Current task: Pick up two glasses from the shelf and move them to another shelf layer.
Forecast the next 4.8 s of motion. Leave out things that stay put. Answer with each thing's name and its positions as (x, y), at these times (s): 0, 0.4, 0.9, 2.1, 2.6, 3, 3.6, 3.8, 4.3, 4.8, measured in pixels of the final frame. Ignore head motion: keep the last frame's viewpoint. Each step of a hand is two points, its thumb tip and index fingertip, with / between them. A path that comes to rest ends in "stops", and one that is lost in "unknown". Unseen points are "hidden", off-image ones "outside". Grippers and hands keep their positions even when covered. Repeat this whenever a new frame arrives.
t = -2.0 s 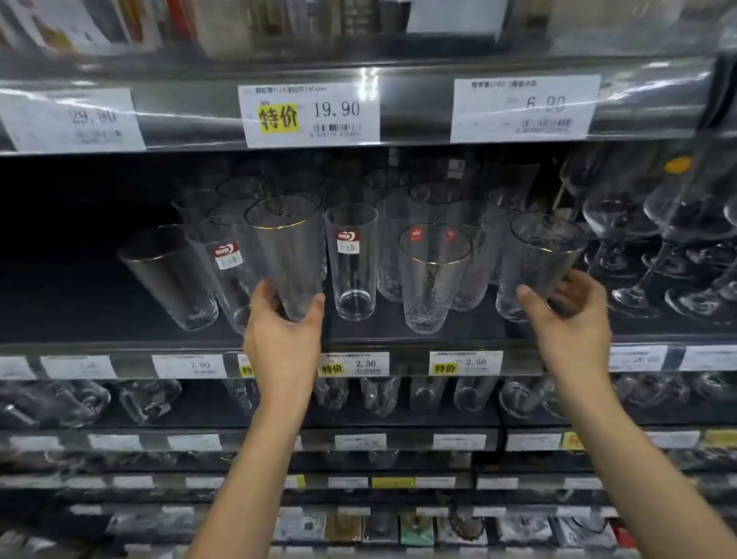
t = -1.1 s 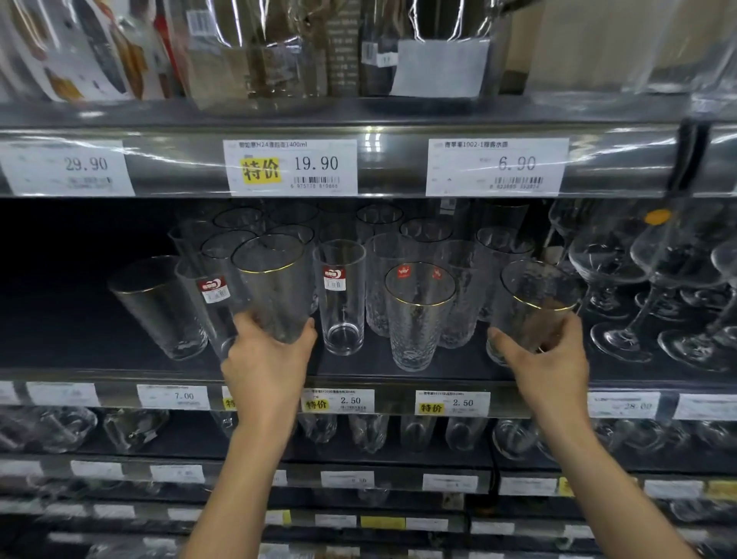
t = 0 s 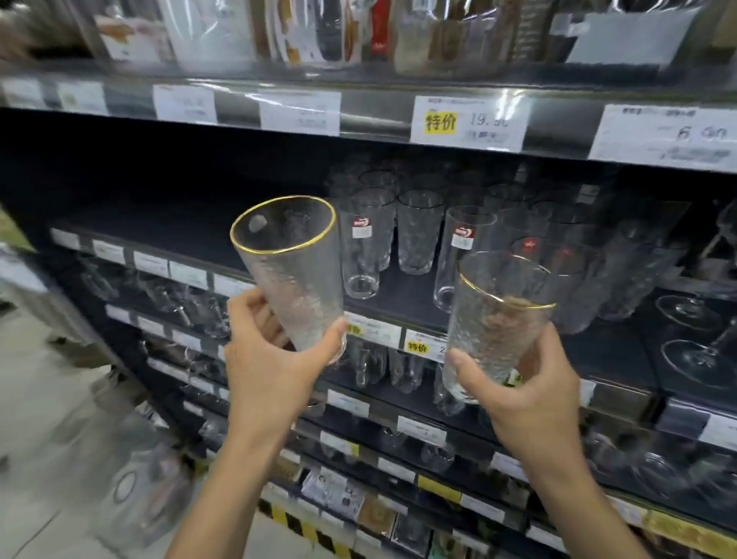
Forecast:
tall gold-rimmed textured glass: (296, 277) (13, 340) outside (77, 166) (108, 164) (126, 156) (148, 148) (153, 147) (158, 143) (167, 141)
short gold-rimmed textured glass: (495, 325) (239, 330) (74, 277) (137, 184) (158, 179) (172, 170) (188, 160) (193, 157) (201, 153) (203, 151)
left hand: (348, 325)/(284, 286) (126, 350)/(50, 313) outside (107, 181)/(94, 167) (135, 176)/(117, 163) (143, 167)/(136, 155) (164, 162)/(159, 156) (170, 163)/(161, 154) (175, 159)/(166, 153) (184, 160)/(180, 160)
right hand: (449, 359)/(489, 317) (205, 362)/(240, 305) (51, 304)/(76, 265) (112, 185)/(147, 171) (132, 185)/(165, 171) (148, 175)/(179, 164) (170, 173)/(193, 167) (177, 172)/(198, 165) (185, 174)/(209, 161) (187, 170)/(213, 160)

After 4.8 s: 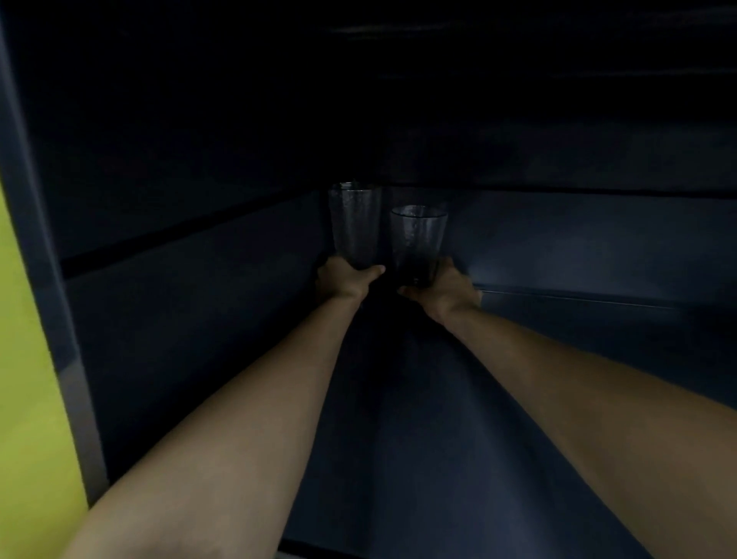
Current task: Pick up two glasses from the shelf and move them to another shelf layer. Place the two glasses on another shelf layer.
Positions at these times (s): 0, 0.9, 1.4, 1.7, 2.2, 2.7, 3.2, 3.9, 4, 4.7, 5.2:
left hand: (384, 265)/(357, 264) (382, 265)/(355, 274) (385, 264)/(355, 272) (382, 265)/(354, 268) (366, 286)/(356, 286) (538, 355)/(536, 350) unknown
right hand: (397, 285)/(432, 264) (398, 282)/(423, 285) (402, 284)/(426, 284) (397, 283)/(424, 285) (427, 316)/(443, 297) outside/(736, 364) unknown

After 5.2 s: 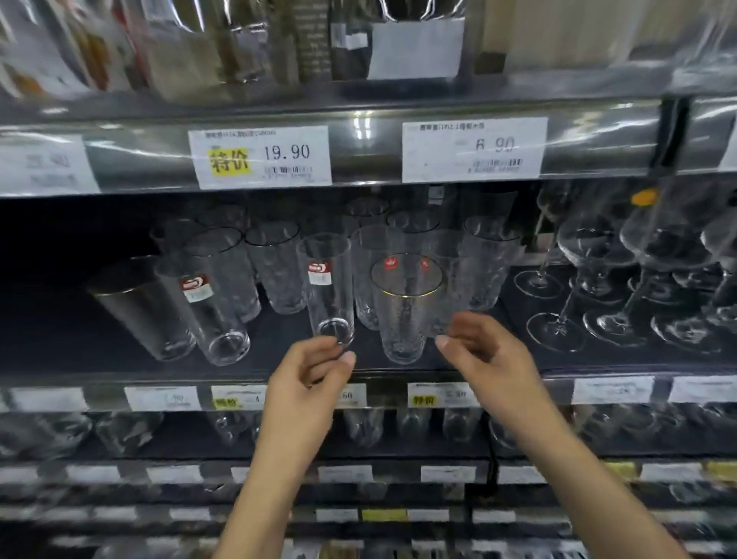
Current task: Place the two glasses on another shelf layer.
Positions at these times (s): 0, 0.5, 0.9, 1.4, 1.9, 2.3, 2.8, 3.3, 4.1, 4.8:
short gold-rimmed textured glass: (145, 310) (145, 310) (147, 309) (122, 315) outside outside outside outside outside outside
short gold-rimmed textured glass: (405, 309) (405, 309) (408, 301) (404, 305) (236, 353) outside outside outside outside outside
left hand: (348, 355)/(340, 341) (137, 337)/(86, 337) (188, 328)/(136, 297) (172, 326)/(119, 305) (36, 422)/outside outside outside outside outside outside
right hand: (436, 340)/(445, 321) (376, 332)/(426, 295) (360, 321)/(435, 294) (362, 326)/(423, 302) (191, 408)/(234, 330) outside outside outside outside outside

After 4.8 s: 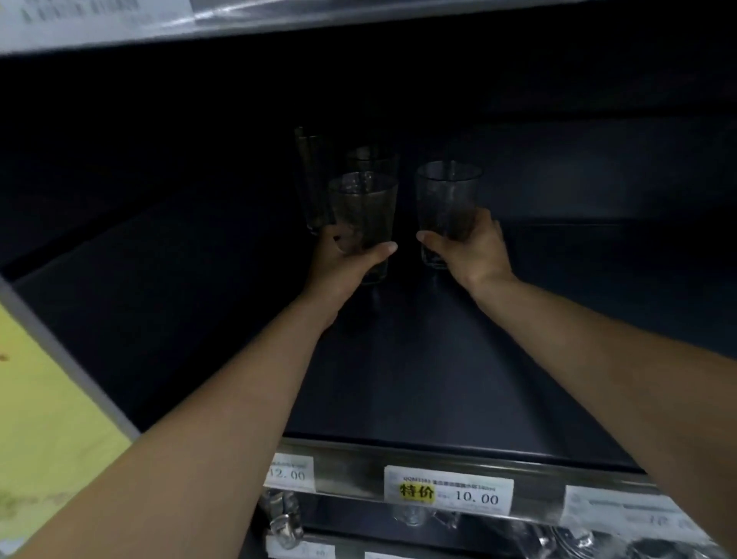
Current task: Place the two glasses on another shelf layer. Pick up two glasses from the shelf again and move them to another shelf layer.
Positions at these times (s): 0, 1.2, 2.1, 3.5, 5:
short gold-rimmed textured glass: (364, 227) (374, 211) stops
short gold-rimmed textured glass: (446, 213) (431, 188) stops
left hand: (393, 249)/(359, 235) (393, 234)/(364, 215) (393, 233)/(364, 214) (415, 259)/(417, 268) outside
right hand: (417, 230)/(456, 210) (410, 219)/(443, 204) (410, 220)/(442, 203) (488, 255)/(497, 246) unknown

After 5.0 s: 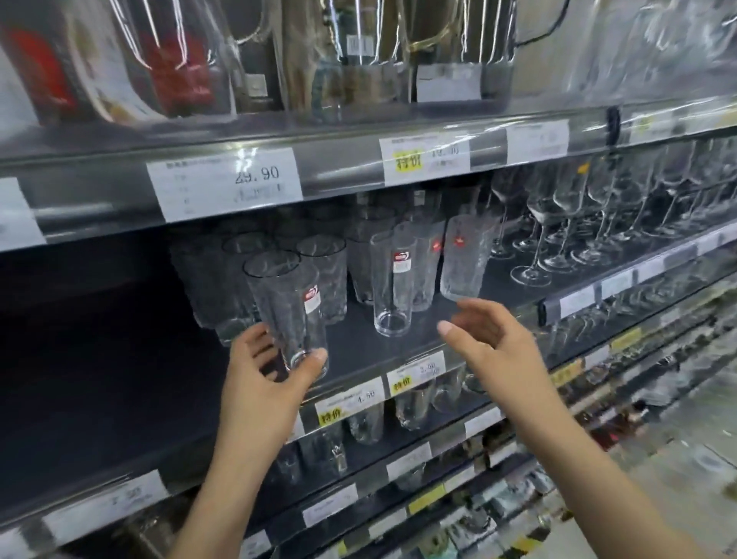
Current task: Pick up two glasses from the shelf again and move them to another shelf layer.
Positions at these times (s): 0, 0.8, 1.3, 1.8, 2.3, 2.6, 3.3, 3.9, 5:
straight glass with red sticker: (295, 323) (296, 312) (293, 316) (173, 359) outside outside outside outside outside
straight glass with red sticker: (393, 284) (394, 280) (395, 287) (344, 292) (95, 382) (15, 397) outside outside outside
left hand: (326, 352)/(273, 319) (336, 334)/(292, 318) (328, 340)/(286, 321) (233, 372)/(174, 351) outside outside outside outside outside
right hand: (440, 324)/(451, 302) (371, 300)/(403, 278) (374, 308)/(398, 290) (311, 335)/(336, 298) (45, 446)/(91, 374) outside/(22, 383) outside outside outside

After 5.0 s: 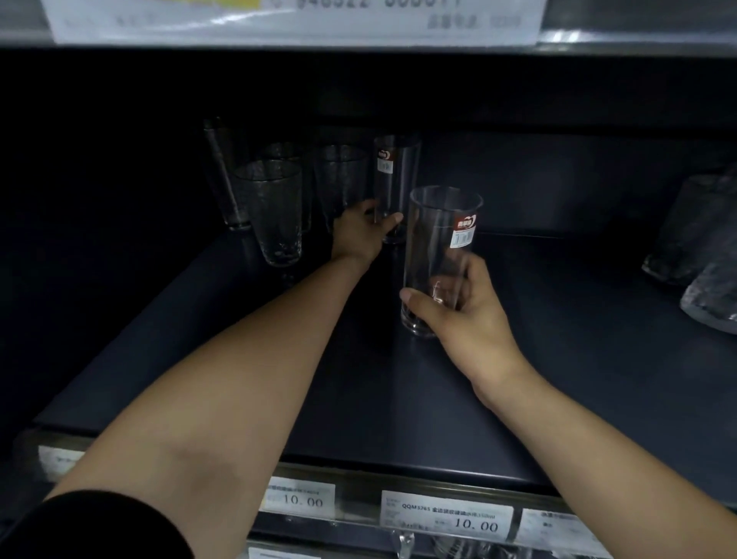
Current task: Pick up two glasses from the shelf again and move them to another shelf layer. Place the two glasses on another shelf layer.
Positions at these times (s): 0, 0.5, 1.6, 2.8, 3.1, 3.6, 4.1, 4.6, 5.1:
straight glass with red sticker: (395, 188) (396, 183) (396, 170) (396, 170) (396, 170) (396, 170) (396, 170) hidden hidden
straight glass with red sticker: (439, 260) (437, 259) (404, 226) (397, 206) (398, 206) (397, 207) (403, 214) (403, 214) hidden
left hand: (394, 215)/(382, 205) (396, 209)/(384, 203) (350, 327)/(345, 289) (349, 326)/(344, 289) (348, 325)/(344, 288) (349, 323)/(343, 287) (407, 308)/(417, 306) outside outside
right hand: (401, 294)/(432, 252) (400, 293)/(431, 251) (374, 247)/(406, 235) (364, 235)/(405, 224) (365, 236)/(406, 223) (361, 237)/(404, 222) (485, 314)/(492, 291) outside outside

